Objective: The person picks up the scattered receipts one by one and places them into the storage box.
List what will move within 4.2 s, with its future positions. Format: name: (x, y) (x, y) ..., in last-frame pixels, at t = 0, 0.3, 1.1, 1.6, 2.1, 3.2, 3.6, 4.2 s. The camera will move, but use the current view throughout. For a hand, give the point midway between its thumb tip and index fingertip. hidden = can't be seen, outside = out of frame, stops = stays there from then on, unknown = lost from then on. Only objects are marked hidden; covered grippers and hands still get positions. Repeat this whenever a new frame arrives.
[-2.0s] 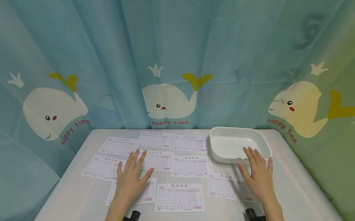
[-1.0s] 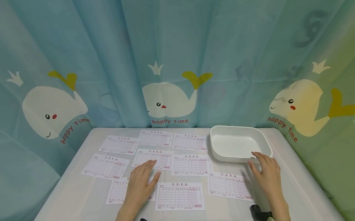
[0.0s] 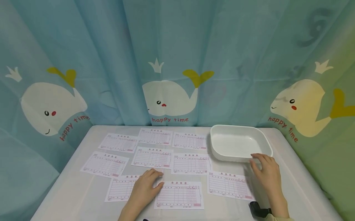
pink-printed paper receipt: (179, 195) (179, 195) (179, 195) (179, 195) (179, 195) (181, 192) (183, 180) (188, 164)
left hand: (163, 180) (164, 183) (164, 185) (164, 186) (163, 184) (165, 182) (166, 175) (171, 162)

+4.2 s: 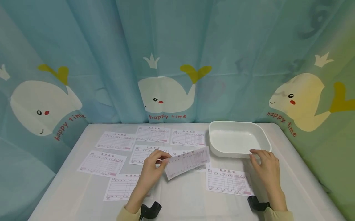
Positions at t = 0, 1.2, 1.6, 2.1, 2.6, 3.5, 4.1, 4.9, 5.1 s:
pink-printed paper receipt: (187, 162) (206, 144) (210, 142) (218, 139) (225, 136) (233, 139) (234, 141) (233, 144) (233, 144)
left hand: (169, 160) (189, 139) (195, 137) (202, 133) (211, 129) (223, 129) (225, 131) (223, 126) (223, 126)

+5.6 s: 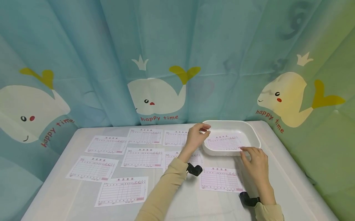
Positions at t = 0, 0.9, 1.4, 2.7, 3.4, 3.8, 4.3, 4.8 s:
left hand: (210, 129) (209, 145) (209, 153) (206, 166) (206, 168) stops

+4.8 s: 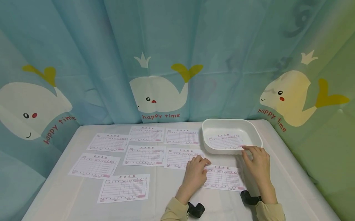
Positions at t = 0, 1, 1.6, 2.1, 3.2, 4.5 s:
pink-printed paper receipt: (223, 178) (225, 179) (222, 178) (219, 176) (216, 166) (224, 160)
left hand: (208, 168) (210, 169) (210, 169) (207, 167) (205, 161) (213, 156)

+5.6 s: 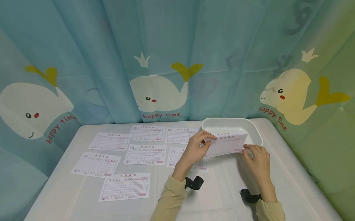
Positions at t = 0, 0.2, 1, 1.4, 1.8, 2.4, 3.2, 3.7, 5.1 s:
pink-printed paper receipt: (226, 145) (226, 143) (228, 130) (227, 128) (225, 132) (227, 135) stops
left hand: (214, 142) (214, 138) (217, 123) (216, 122) (218, 126) (221, 128) (221, 129) (222, 130) (195, 141)

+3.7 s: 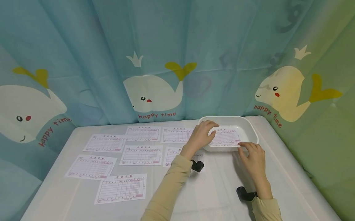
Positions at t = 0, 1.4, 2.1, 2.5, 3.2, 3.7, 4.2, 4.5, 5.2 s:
left hand: (217, 129) (192, 140) (181, 145) (175, 146) (171, 147) (171, 148) stops

